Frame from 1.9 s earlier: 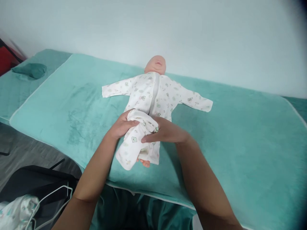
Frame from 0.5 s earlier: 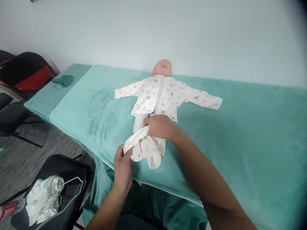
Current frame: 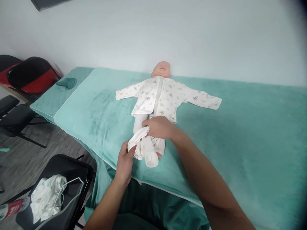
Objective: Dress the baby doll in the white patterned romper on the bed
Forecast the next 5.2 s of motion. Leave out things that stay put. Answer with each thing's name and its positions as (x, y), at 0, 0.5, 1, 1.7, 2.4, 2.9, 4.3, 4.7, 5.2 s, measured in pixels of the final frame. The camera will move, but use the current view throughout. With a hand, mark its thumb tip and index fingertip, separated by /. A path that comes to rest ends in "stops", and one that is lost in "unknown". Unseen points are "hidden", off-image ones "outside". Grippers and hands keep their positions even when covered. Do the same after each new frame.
white patterned baby pants: (147, 145) (147, 143) (145, 140) (144, 139) (145, 137) (144, 133) (146, 130) (147, 131) (147, 128)
left hand: (136, 144)/(136, 143) (133, 135)/(134, 135) (132, 126)/(131, 126) (130, 123)/(131, 124) (131, 130)/(130, 134) (128, 110)/(128, 115) (133, 114)/(134, 111) (135, 123)/(133, 119) (137, 131)/(139, 115)
right hand: (145, 132)/(147, 131) (144, 131)/(147, 130) (144, 136)/(143, 129) (144, 131)/(141, 124) (145, 127)/(139, 121) (147, 125)/(143, 121) (153, 118)/(150, 117) (152, 119)/(150, 118) (151, 116)/(151, 114)

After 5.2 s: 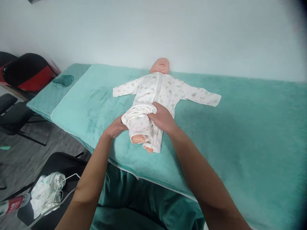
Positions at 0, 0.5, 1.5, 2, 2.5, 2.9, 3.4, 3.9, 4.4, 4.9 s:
left hand: (134, 129)/(136, 113) (135, 123)/(136, 111) (135, 111)/(132, 110) (124, 105)/(123, 104) (147, 111)/(147, 104) (128, 95)/(126, 97) (131, 108)/(130, 108) (130, 117)/(131, 116) (126, 116)/(128, 121) (133, 123)/(135, 118)
right hand: (148, 113)/(148, 112) (144, 118)/(142, 111) (147, 115)/(145, 113) (152, 107)/(155, 110) (157, 109)/(157, 108) (163, 105)/(161, 105) (166, 103)/(168, 105) (197, 112)/(199, 112) (160, 121)/(161, 119) (158, 125)/(165, 128)

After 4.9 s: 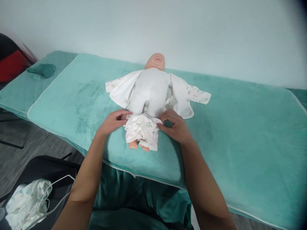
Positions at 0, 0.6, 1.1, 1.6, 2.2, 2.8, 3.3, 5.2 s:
white patterned baby pants: (142, 130) (144, 128) (145, 128) (145, 118) (145, 115) (145, 116) (146, 112) (147, 112)
left hand: (130, 121)/(132, 116) (130, 115)/(130, 118) (131, 122)/(131, 120) (133, 93)/(131, 94) (133, 99)/(134, 99) (134, 101)/(131, 102) (134, 95)/(130, 98) (141, 97)/(135, 96)
right hand: (157, 123)/(163, 126) (167, 114)/(170, 113) (165, 114)/(164, 106) (166, 101)/(164, 99) (162, 101)/(164, 100) (161, 104)/(162, 103) (161, 97)/(169, 102) (160, 97)/(161, 92)

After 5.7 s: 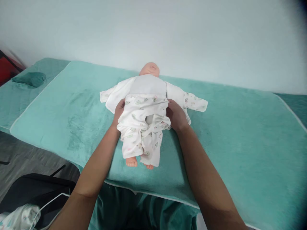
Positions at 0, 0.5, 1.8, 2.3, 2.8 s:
white patterned baby pants: (144, 128) (143, 131) (145, 122) stops
left hand: (134, 103)/(132, 102) (130, 103)/(128, 104) (135, 85)/(129, 88) (129, 95)/(130, 97) (136, 107)/(138, 100)
right hand: (164, 103)/(165, 106) (162, 107)/(165, 106) (156, 85)/(159, 87) (162, 96)/(163, 98) (160, 103)/(160, 103)

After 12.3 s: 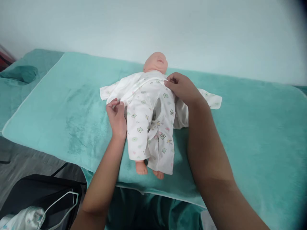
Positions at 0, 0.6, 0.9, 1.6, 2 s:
left hand: (121, 103)/(119, 104) (141, 135)/(134, 131) (142, 153)/(138, 143) (134, 159)/(136, 154) (125, 178)/(127, 175)
right hand: (163, 82)/(167, 84) (168, 75)/(167, 77) (169, 78)/(168, 78) (167, 145)/(164, 137) (144, 174)/(139, 167)

